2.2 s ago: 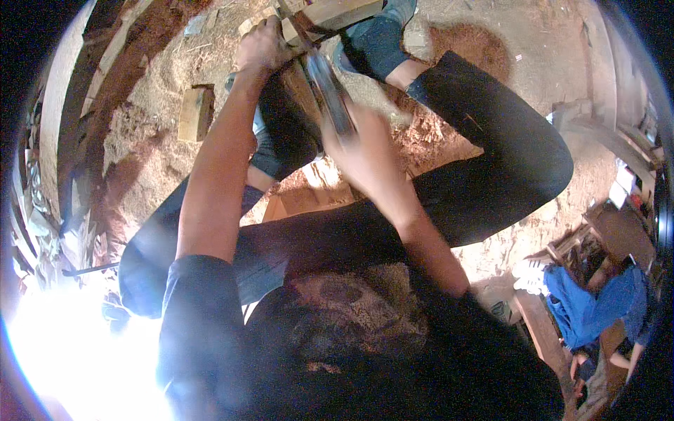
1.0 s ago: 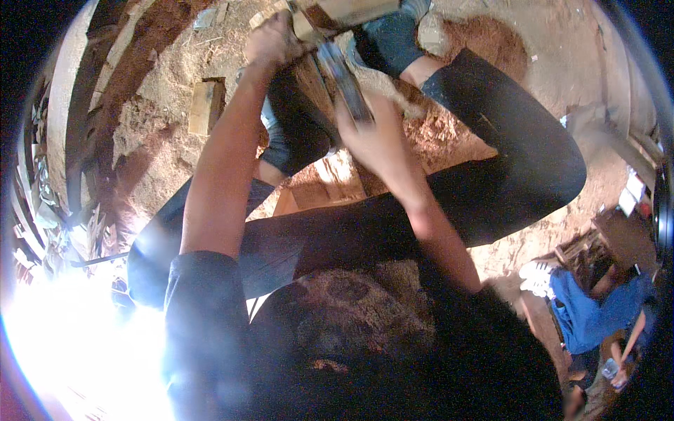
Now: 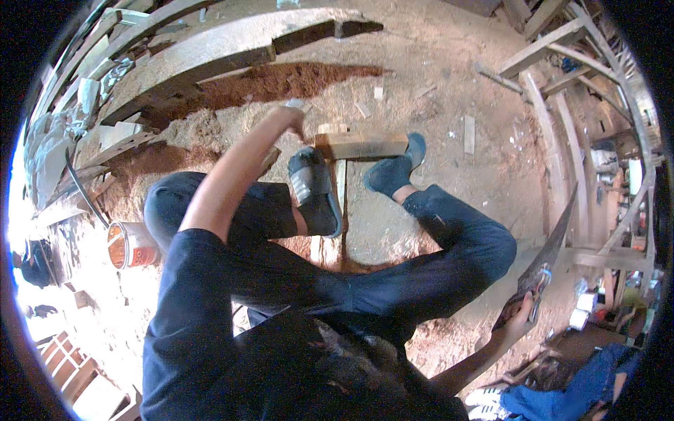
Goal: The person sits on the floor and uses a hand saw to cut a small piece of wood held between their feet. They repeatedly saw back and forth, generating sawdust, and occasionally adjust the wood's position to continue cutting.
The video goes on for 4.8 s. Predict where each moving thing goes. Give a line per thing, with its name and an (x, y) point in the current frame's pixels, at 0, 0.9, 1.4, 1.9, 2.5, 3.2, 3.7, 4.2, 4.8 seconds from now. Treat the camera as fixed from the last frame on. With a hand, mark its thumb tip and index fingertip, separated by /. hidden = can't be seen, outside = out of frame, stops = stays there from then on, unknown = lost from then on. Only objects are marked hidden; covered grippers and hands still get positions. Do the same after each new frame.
hand saw with blue tie: (542, 268) (503, 125) (501, 134) (502, 148) (497, 141) (494, 133) (424, 146) (396, 146) (380, 157)
long curved wood piece: (361, 145) (361, 145) (361, 145) (371, 136) (356, 140) (364, 124) (358, 140) (373, 130) (373, 125)
small wood offcut: (331, 124) (312, 107) (320, 136) hidden hidden hidden hidden hidden hidden
left hand: (309, 143)/(302, 129) (303, 117)/(306, 108) (313, 148)/(308, 136) (360, 144)/(342, 149) (355, 136)/(326, 150) (354, 130)/(352, 104) (333, 141)/(334, 133) (363, 144)/(351, 116) (363, 142)/(346, 121)
right hand: (528, 299)/(528, 291) (511, 117)/(519, 126) (519, 129)/(524, 135) (515, 145)/(523, 153) (505, 141)/(508, 146) (504, 129)/(509, 136) (420, 157)/(418, 164) (386, 169)/(385, 177) (383, 192)/(386, 196)

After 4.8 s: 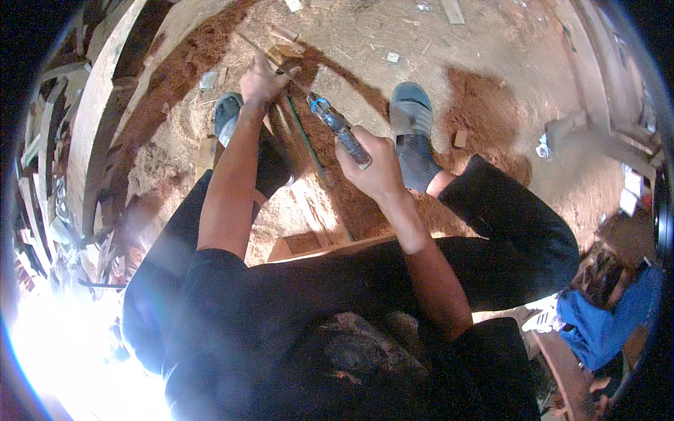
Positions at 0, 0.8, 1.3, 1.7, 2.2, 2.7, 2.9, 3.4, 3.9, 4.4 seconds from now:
hand saw with blue tie: (312, 99) (334, 113) (311, 72) (311, 81) (313, 79) (306, 81) (302, 61) (318, 93) (295, 59) (313, 91)
right hand: (338, 144)/(347, 143) (349, 155)/(354, 148) (334, 122)/(337, 115) (337, 124)/(341, 123) (334, 127)/(339, 123) (321, 124)/(329, 119) (317, 106)/(325, 102) (323, 126)/(328, 120) (313, 104)/(319, 100) (321, 126)/(325, 117)

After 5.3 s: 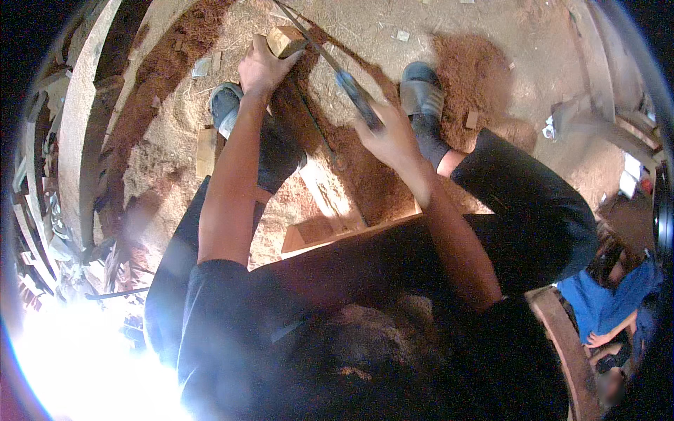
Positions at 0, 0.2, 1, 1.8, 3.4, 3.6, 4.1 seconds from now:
hand saw with blue tie: (339, 73) (358, 31) (395, 47) (404, 48) (388, 52) (389, 50) (393, 36)
long curved wood piece: (284, 41) (292, 39) (286, 56) (250, 92) stops
short thick wood block: (207, 151) (207, 151) hidden hidden (137, 113) (137, 109) (60, 78)
left hand: (306, 53)/(267, 46) (307, 52)/(268, 45) (300, 48)/(296, 23) (221, 99)/(207, 89) (180, 94)/(143, 89) (181, 79)/(141, 66) unknown
right hand: (350, 106)/(353, 98) (364, 75)/(368, 73) (408, 82)/(408, 84) (410, 80)/(412, 86) (402, 84)/(404, 93) (405, 82)/(406, 92) (402, 63)/(402, 74)

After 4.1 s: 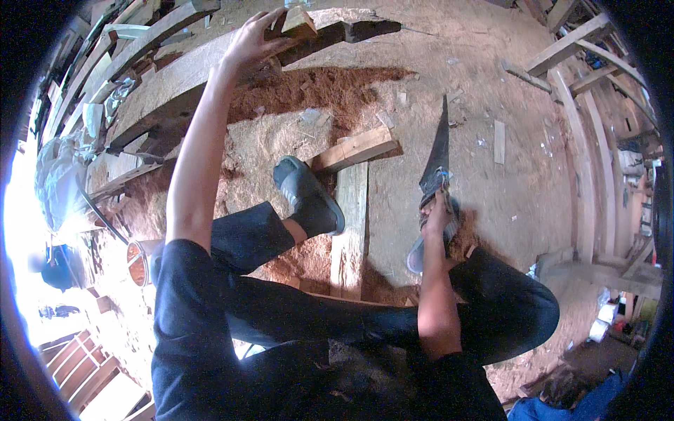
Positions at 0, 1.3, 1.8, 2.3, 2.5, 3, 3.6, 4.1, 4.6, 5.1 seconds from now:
hand saw with blue tie: (437, 168) (348, 81) (349, 93) (348, 80) (352, 79) (341, 74) (329, 54) (315, 31) (321, 41) (323, 35)
left hand: (289, 41)/(281, 8) (292, 42)/(271, 16) (290, 43)/(270, 15) (288, 39)/(268, 15) (291, 40)/(274, 15) stops
right hand: (435, 190)/(432, 198) (357, 129)/(360, 140) (361, 132)/(361, 140) (371, 111)/(368, 114) (368, 109)/(369, 95) (357, 120)/(360, 90) (333, 87)/(340, 56) (322, 58)/(324, 28) (328, 67)/(329, 39) (330, 73)/(333, 46)

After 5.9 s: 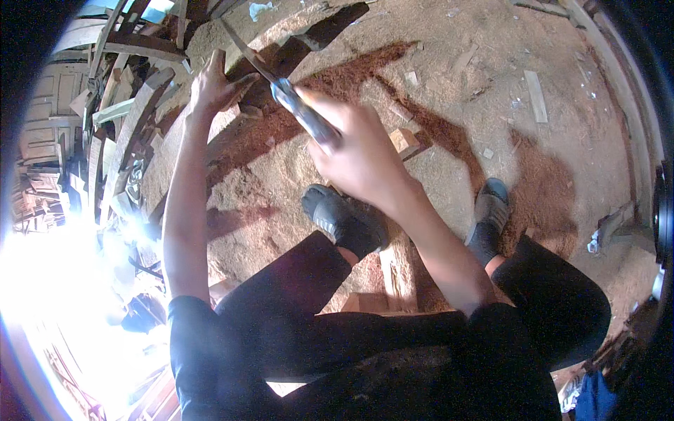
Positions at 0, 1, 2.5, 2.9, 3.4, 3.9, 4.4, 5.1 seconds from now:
hand saw with blue tie: (280, 89) (306, 91) (309, 117) (321, 134) (289, 90) (270, 68) (301, 119) (282, 67)
short thick wood block: (236, 65) (235, 60) (234, 52) (232, 56) (242, 57) (242, 53) (246, 56) (247, 51)
left hand: (257, 73)/(227, 53) (252, 71)/(223, 54) (249, 64)/(220, 53) (234, 51)/(217, 46) (229, 45)/(225, 46) (233, 46)/(225, 48) (226, 55)/(219, 54) (231, 50)/(228, 47)
right hand: (317, 137)/(302, 85) (344, 150)/(329, 99) (358, 179)/(340, 135) (377, 189)/(363, 144) (326, 135)/(311, 98) (301, 106)/(291, 74) (331, 165)/(320, 129) (317, 114)/(303, 83)

